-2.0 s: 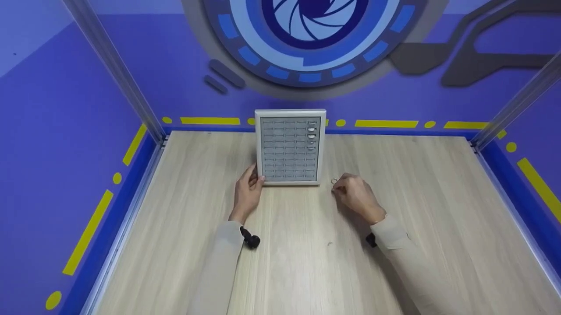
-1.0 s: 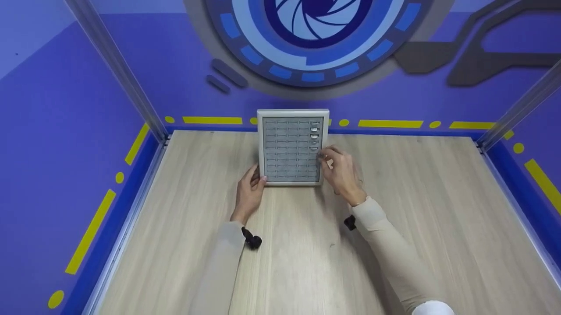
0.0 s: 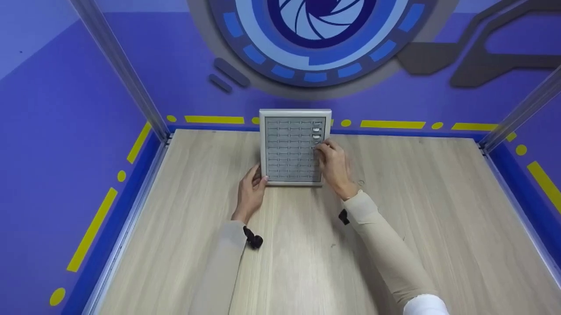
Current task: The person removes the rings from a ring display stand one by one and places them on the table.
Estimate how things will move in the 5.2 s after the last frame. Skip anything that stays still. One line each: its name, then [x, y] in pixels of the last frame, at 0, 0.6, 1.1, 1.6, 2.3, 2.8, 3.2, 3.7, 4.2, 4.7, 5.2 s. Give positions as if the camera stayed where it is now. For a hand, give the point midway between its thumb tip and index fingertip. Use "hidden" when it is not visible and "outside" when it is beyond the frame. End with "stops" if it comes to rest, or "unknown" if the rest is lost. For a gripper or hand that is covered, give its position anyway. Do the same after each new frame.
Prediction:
thin silver ring: [316, 148] [316, 148] [316, 149] [321, 155] [334, 167] [341, 176] [346, 184] [348, 190] [350, 192] [350, 192] hidden
right hand: [319, 153] [319, 152] [320, 153] [325, 160] [338, 174] [347, 183] [350, 189] [353, 194] [356, 196] [356, 195] [349, 182]

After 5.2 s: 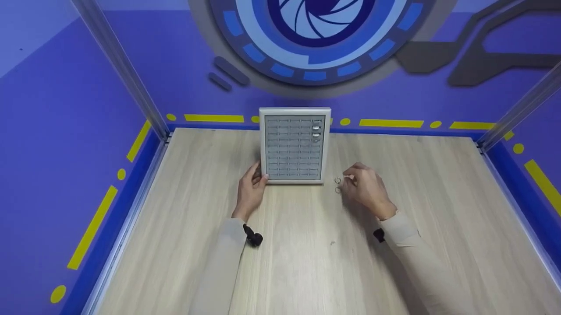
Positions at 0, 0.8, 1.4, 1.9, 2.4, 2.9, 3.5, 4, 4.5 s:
thin silver ring: [316, 141] [316, 141] [315, 139] [316, 140] [315, 140] [319, 144] [324, 151] [330, 156] [339, 165]
right hand: [348, 180] [330, 155] [319, 144] [319, 145] [319, 145] [323, 148] [329, 156] [335, 160] [344, 171]

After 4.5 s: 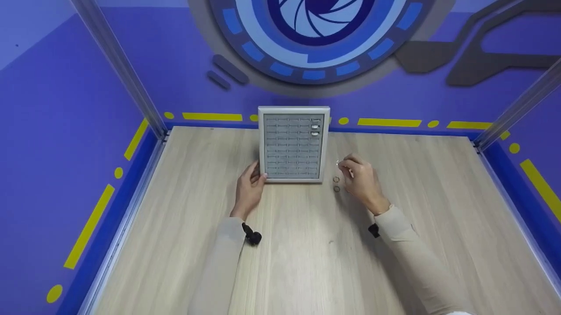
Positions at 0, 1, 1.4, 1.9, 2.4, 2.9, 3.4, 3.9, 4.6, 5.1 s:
thin silver ring: [337, 164] [354, 180] [358, 187] [359, 188] [359, 189] [359, 189] [360, 190] hidden hidden hidden
right hand: [343, 170] [360, 186] [363, 190] [364, 192] [363, 193] [363, 193] [363, 186] [349, 167] [331, 148] [322, 139]

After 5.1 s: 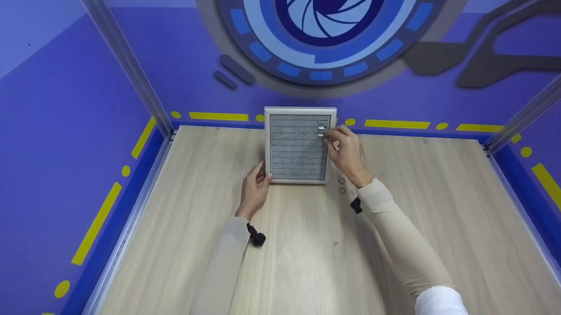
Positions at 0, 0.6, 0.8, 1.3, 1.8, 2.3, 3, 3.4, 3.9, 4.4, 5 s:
wide silver ring: [321, 135] [320, 134] [320, 134] [321, 135] [320, 136] [325, 140] [334, 155] [339, 167] [341, 181] [342, 188] [342, 197]
right hand: [328, 140] [323, 138] [323, 138] [324, 138] [325, 139] [328, 146] [338, 163] [343, 175] [346, 188] [348, 195] [348, 200]

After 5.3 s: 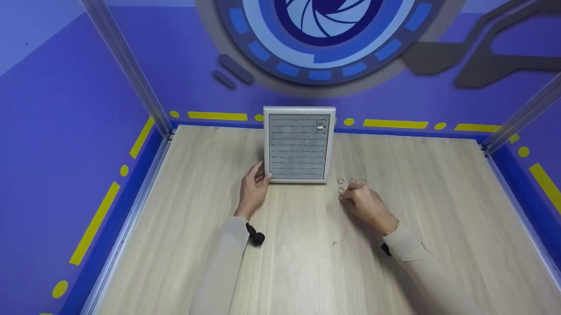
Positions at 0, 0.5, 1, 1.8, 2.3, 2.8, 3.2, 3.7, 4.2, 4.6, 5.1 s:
right hand: [346, 202] [347, 204] [345, 202] [340, 166] [334, 150] [329, 142] [326, 135] [323, 131] stops

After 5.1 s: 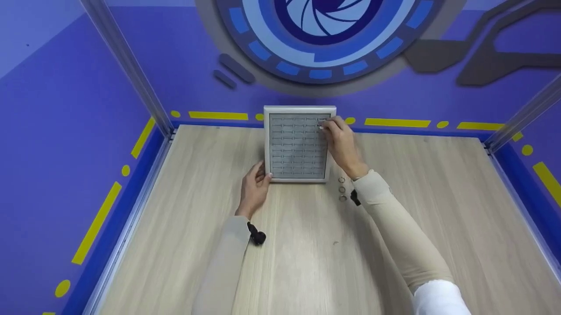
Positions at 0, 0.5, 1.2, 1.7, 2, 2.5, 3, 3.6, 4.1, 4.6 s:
wide silver ring: [321, 128] [327, 132] [338, 142] [342, 151] [345, 158] [348, 164] [352, 172] [357, 181] [357, 186] [356, 190]
right hand: [325, 130] [332, 135] [342, 148] [345, 158] [349, 166] [353, 172] [357, 180] [362, 187] [362, 192] [360, 198]

